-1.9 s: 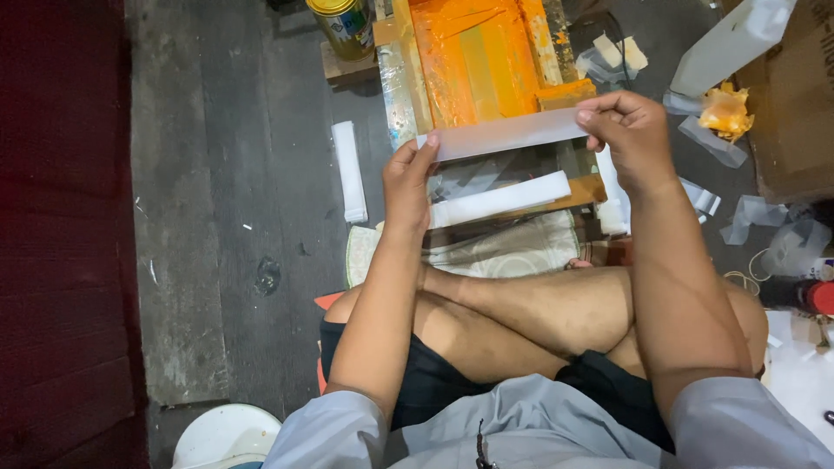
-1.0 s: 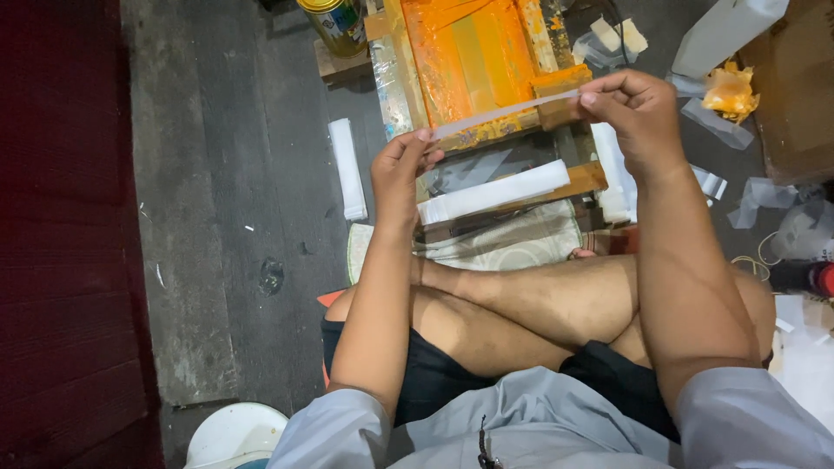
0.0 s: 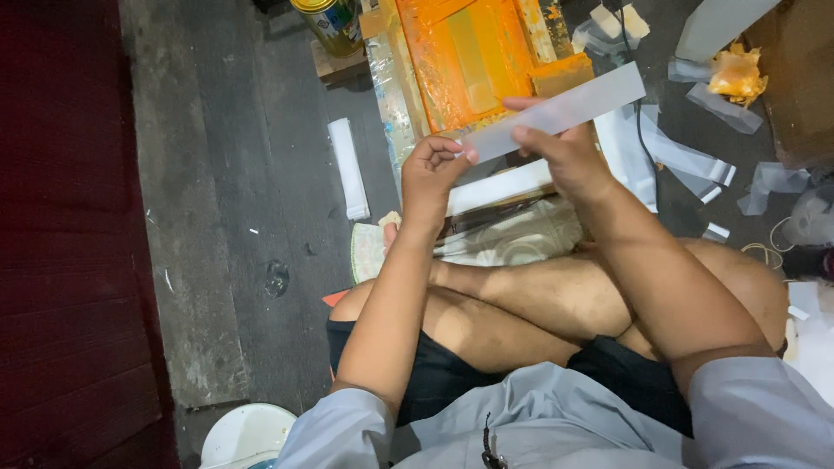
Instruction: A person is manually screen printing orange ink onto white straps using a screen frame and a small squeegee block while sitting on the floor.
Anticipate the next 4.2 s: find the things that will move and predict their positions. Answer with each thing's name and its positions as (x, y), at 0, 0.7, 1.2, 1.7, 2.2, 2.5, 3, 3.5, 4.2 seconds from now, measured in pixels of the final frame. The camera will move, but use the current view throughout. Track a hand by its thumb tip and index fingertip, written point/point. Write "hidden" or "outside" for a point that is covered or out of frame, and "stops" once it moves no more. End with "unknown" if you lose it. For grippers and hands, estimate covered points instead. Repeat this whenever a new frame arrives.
translucent white strap: (550, 116) (561, 112) (553, 115) (544, 124) (545, 140) (504, 169) (500, 176) (493, 176) (475, 99)
wooden screen frame with orange ink: (465, 52) (465, 52) (465, 52) (465, 52) (465, 52) (465, 52) (467, 40) (473, 15) outside
small wooden squeegee block: (563, 77) (563, 77) (563, 77) (563, 77) (563, 77) (556, 91) (555, 87) (571, 40) outside
left hand: (474, 155)/(459, 149) (494, 166)/(478, 153) (483, 172)/(473, 153) (486, 179)/(484, 159) (484, 208)/(501, 178) (473, 207)/(487, 177) (471, 211)/(479, 181) (460, 210)/(477, 185) (488, 159)/(474, 125)
right hand: (512, 132)/(513, 103) (515, 120)/(514, 109) (565, 86)/(562, 76) (609, 60)/(596, 51) (603, 70)/(581, 69) (550, 139)/(534, 72) (552, 126)/(536, 74) (555, 93)/(556, 47) (559, 30)/outside

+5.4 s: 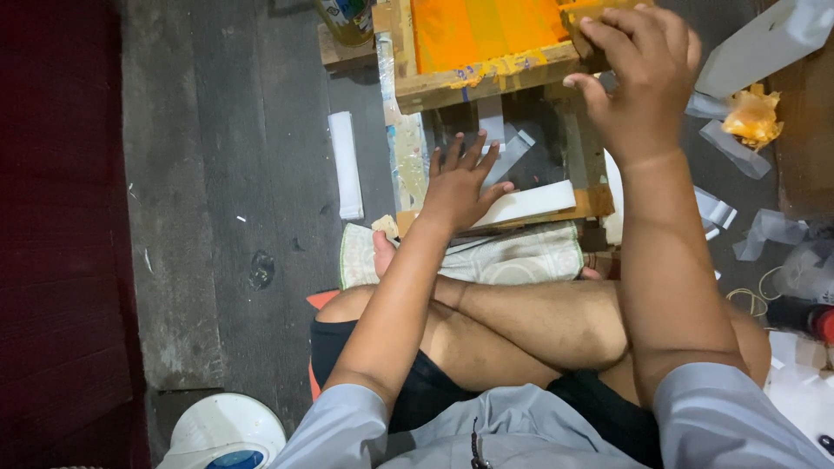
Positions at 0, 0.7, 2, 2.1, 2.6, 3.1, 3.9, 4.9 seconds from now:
wooden screen frame with orange ink: (487, 21) (478, 59) (473, 45) stops
small wooden squeegee block: (594, 29) (560, 112) (472, 59) (471, 71) (492, 132) (454, 31) (483, 132) (466, 57)
left hand: (509, 186)/(495, 146) (422, 175)/(414, 141) (359, 159)/(344, 126) (359, 159)/(346, 126) (391, 156)/(381, 133) (408, 159)/(395, 133) (410, 173)/(397, 143) (414, 162)/(400, 131)
right hand: (568, 77)/(584, 22) (560, 140)/(541, 93) (496, 75)/(463, 47) (493, 91)/(459, 62) (500, 119)/(493, 123) (462, 24)/(463, 35) (494, 138)/(498, 130) (469, 59)/(470, 50)

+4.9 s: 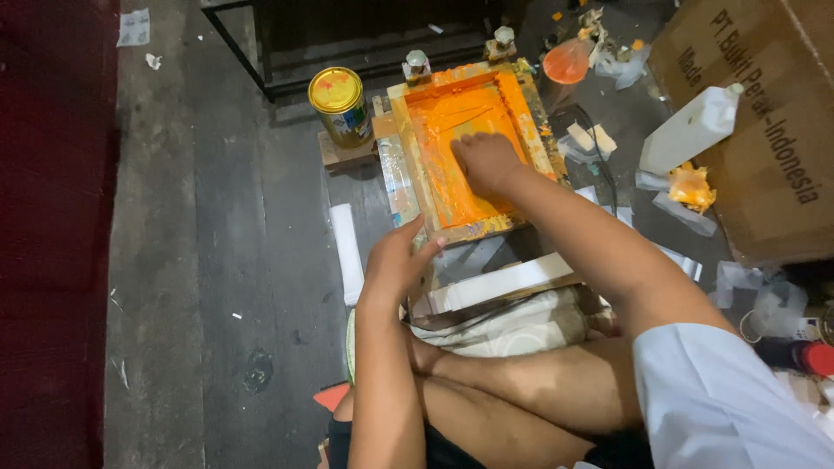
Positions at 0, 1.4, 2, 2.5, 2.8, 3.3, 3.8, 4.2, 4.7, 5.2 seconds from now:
small wooden squeegee block: (464, 159) (468, 169) (468, 170) (460, 146) (481, 206) (458, 140) (468, 174) (484, 202) (455, 134) (484, 210)
right hand: (465, 160)/(462, 153) (475, 171)/(473, 168) (475, 178)/(477, 169) (461, 153)/(459, 145) (488, 214)/(488, 208) (462, 146)/(462, 139) (476, 179)/(473, 174) (493, 219)/(496, 205) (459, 140)/(462, 137) (493, 219)/(497, 211)

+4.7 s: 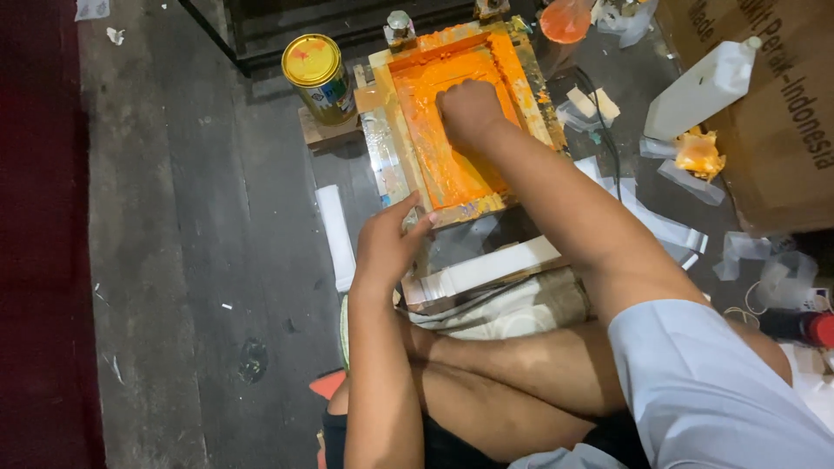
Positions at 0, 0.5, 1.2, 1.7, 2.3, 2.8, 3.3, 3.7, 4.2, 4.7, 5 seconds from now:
translucent white strap: hidden hidden hidden hidden hidden hidden (499, 218) (480, 202) (508, 223) (512, 248) (495, 229)
small wooden squeegee block: (446, 108) (478, 190) (442, 118) (506, 200) (563, 173) (557, 184) (573, 168) (576, 154) (576, 160) (561, 175) (553, 181)
left hand: (430, 223)/(415, 197) (434, 220)/(416, 201) (436, 218)/(415, 198) (441, 223)/(428, 203) (480, 253)/(474, 244) (485, 261)/(479, 251) (498, 263)/(492, 246) (470, 227)/(466, 223) (489, 264)/(498, 245) (433, 254)/(434, 240) (426, 238)/(426, 229)
right hand: (450, 114)/(454, 111) (487, 199)/(492, 190) (449, 129)/(444, 112) (518, 214)/(500, 201) (547, 195)/(548, 158) (539, 200)/(543, 166) (566, 185)/(573, 152) (560, 178)/(590, 133) (560, 180)/(584, 138) (559, 194)/(561, 156) (553, 202)/(541, 175)

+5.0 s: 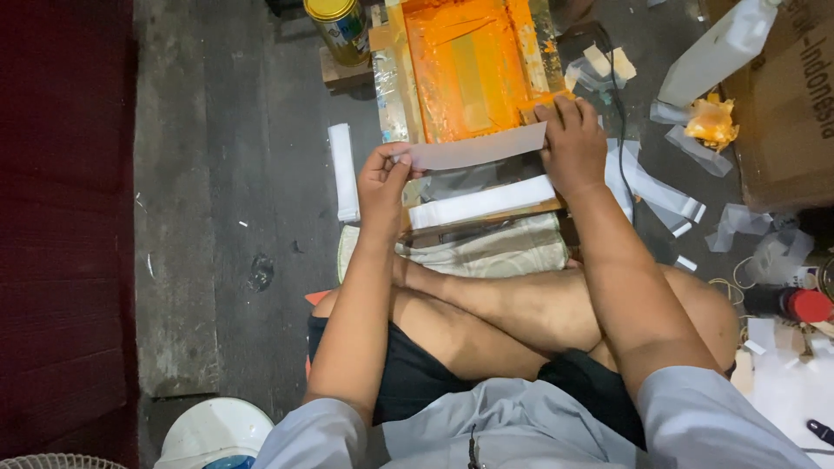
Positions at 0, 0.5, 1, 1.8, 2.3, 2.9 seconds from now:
translucent white strap: (472, 151) (463, 135) (509, 152) (478, 142) (478, 147) (474, 148)
left hand: (408, 157)/(408, 149) (403, 150)/(403, 141) (452, 178)/(447, 171) (414, 172)/(408, 161) (411, 172)/(409, 161) (405, 164)/(406, 169)
right hand: (549, 140)/(536, 108) (504, 164)/(531, 127) (463, 168)/(470, 177) (538, 121)/(533, 132) (544, 126)/(539, 117) (545, 129)/(537, 125)

